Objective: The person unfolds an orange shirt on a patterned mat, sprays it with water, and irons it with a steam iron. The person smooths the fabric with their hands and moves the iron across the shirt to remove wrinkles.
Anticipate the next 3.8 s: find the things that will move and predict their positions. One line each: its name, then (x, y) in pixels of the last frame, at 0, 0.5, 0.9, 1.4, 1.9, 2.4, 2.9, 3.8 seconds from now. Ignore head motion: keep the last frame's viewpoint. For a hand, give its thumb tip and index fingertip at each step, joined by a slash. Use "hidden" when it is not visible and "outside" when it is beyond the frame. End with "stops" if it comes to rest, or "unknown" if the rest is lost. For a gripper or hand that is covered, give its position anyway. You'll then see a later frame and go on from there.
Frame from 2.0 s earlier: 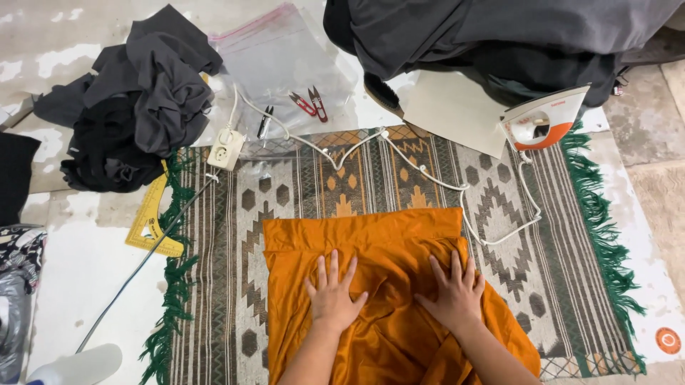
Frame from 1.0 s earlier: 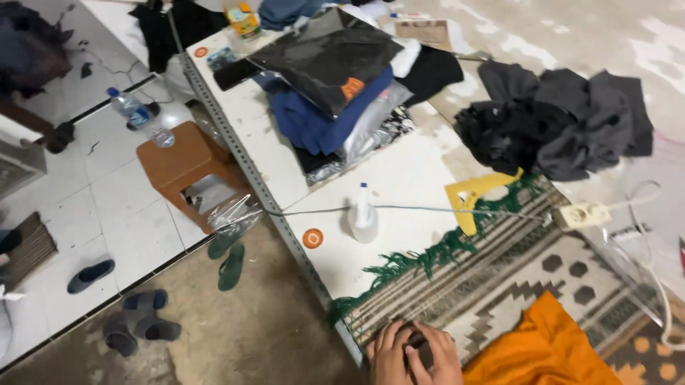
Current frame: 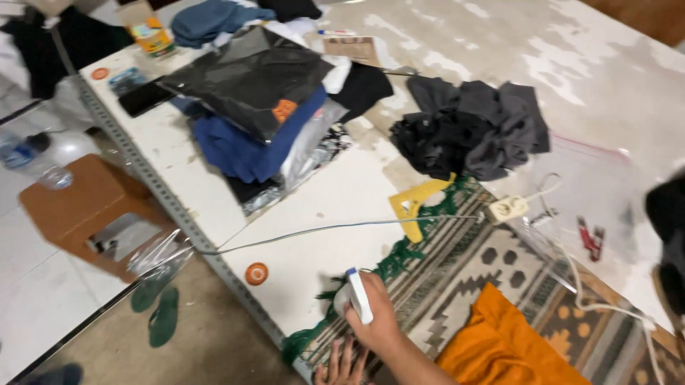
white spray bottle: (353, 299) outside outside outside outside outside outside (442, 378)
left hand: (371, 373)/(366, 343) (487, 382)/(484, 354) (502, 375)/(492, 340) (507, 383)/(489, 340) outside outside outside outside/(450, 364)
right hand: (350, 301)/(353, 275) outside (537, 384)/(537, 378) outside outside outside outside outside

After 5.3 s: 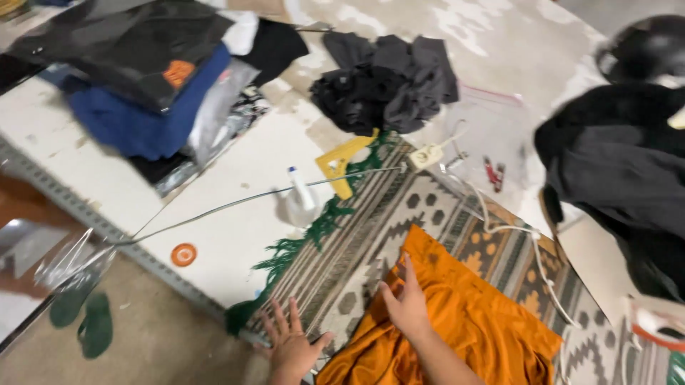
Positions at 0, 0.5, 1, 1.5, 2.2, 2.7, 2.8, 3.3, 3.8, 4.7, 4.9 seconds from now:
white and orange iron: (659, 324) (659, 324) (659, 324) (666, 331) (552, 344) (546, 324) (555, 323) (542, 322) (526, 325) (566, 346) (555, 336)
left hand: (333, 329)/(289, 301) (493, 376)/(480, 337) outside/(499, 366) outside/(531, 380) outside outside outside (446, 279)/(421, 260) (423, 264)/(417, 249) (486, 320)/(462, 279) (487, 320)/(466, 281)
right hand: (386, 282)/(410, 255) (603, 355)/(603, 346) (674, 345)/(682, 348) (677, 353)/(682, 353) (566, 356)/(563, 349) (559, 331)/(560, 325) (561, 327)/(570, 329) (549, 336)/(554, 323) (534, 340)/(533, 325) (575, 356)/(581, 346) (564, 348)/(570, 342)

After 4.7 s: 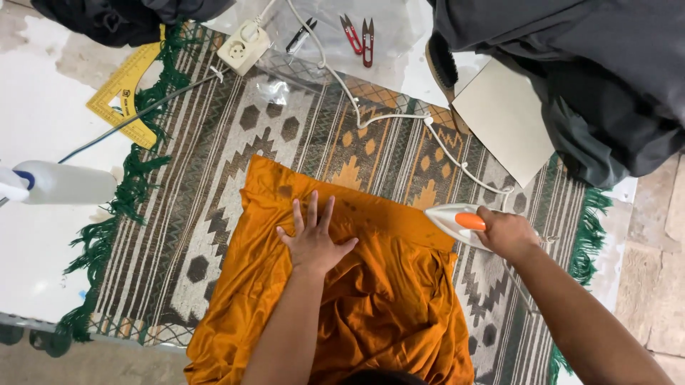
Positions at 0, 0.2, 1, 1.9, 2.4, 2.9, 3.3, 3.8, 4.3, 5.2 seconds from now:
white and orange iron: (471, 224) (456, 219) (443, 209) (403, 217) (381, 209) (356, 207) (348, 187) (325, 185) (348, 182) (302, 180)
left hand: (358, 238)/(330, 198) (360, 237)/(333, 200) (381, 257)/(361, 210) (326, 225)/(285, 195) (317, 235)/(272, 194) (289, 219)/(258, 196) (273, 226)/(248, 206) (271, 224)/(253, 198) (270, 227)/(245, 195) (260, 235)/(241, 207)
right hand: (476, 234)/(482, 221) (460, 231)/(468, 222) (448, 220)/(454, 209) (408, 232)/(409, 215) (389, 218)/(391, 204) (361, 216)/(367, 202) (351, 201)/(361, 186) (330, 194)/(337, 179) (352, 190)/(362, 177) (311, 193)/(321, 178)

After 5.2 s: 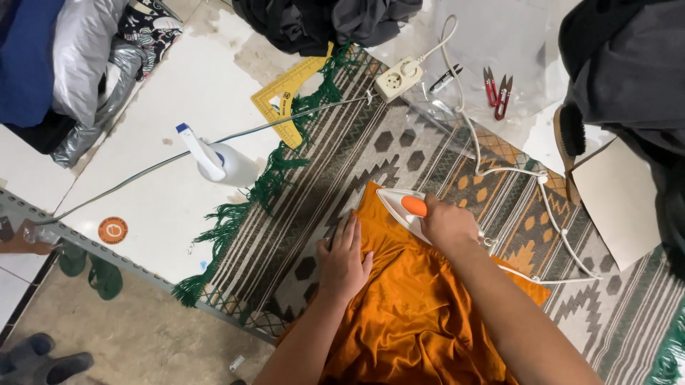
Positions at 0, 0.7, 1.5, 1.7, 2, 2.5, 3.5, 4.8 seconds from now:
white and orange iron: (415, 211) (418, 200) (418, 217) (392, 202) (412, 211) (405, 210) (424, 205) (399, 221)
right hand: (421, 225)/(433, 213) (419, 217)/(432, 206) (425, 234)/(430, 215) (400, 215)/(409, 200) (418, 223)/(429, 208) (414, 226)/(421, 211) (430, 216)/(440, 202) (409, 236)/(413, 222)

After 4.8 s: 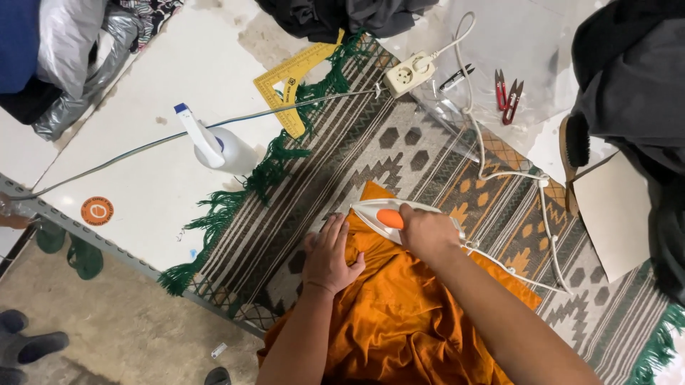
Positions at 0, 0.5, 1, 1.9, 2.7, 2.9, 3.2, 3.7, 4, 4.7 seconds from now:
white and orange iron: (396, 219) (397, 194) (399, 197) (413, 230) (396, 218) (397, 216) (402, 227) (399, 229) (395, 207) (390, 191)
right hand: (406, 236)/(410, 221) (405, 211)/(414, 199) (408, 210)/(417, 201) (423, 245)/(426, 228) (406, 234)/(411, 218) (406, 228)/(414, 215) (411, 242)/(416, 225) (407, 244)/(410, 228) (405, 221)/(410, 210) (398, 204)/(405, 194)

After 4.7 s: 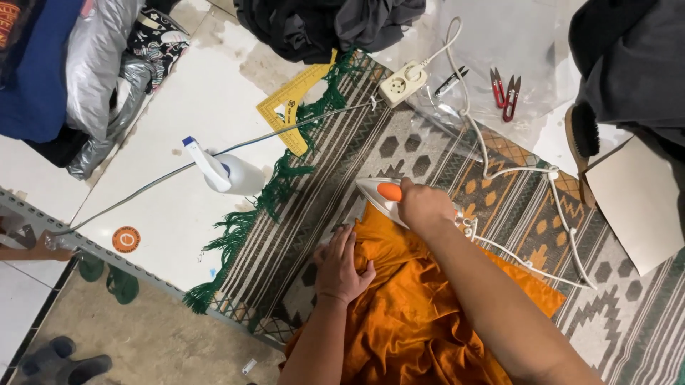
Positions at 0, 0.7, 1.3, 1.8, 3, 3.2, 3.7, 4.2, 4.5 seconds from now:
white and orange iron: (395, 198) (456, 242) (390, 196) (410, 223) (493, 237) (481, 241) (490, 251) (495, 241) (476, 254)
left hand: (370, 262)/(355, 234) (371, 262)/(355, 234) (370, 262)/(354, 233) (371, 261)/(355, 233) (372, 259)/(360, 232) (420, 268)/(415, 251) (425, 311)/(415, 280) (427, 307)/(409, 273) (397, 228)/(380, 203)
right hand: (404, 210)/(410, 199) (467, 259)/(468, 241) (398, 209)/(401, 197) (422, 234)/(423, 221) (500, 249)/(508, 238) (488, 254)/(492, 242) (500, 265)/(506, 247) (505, 247)/(510, 242) (484, 268)/(491, 253)

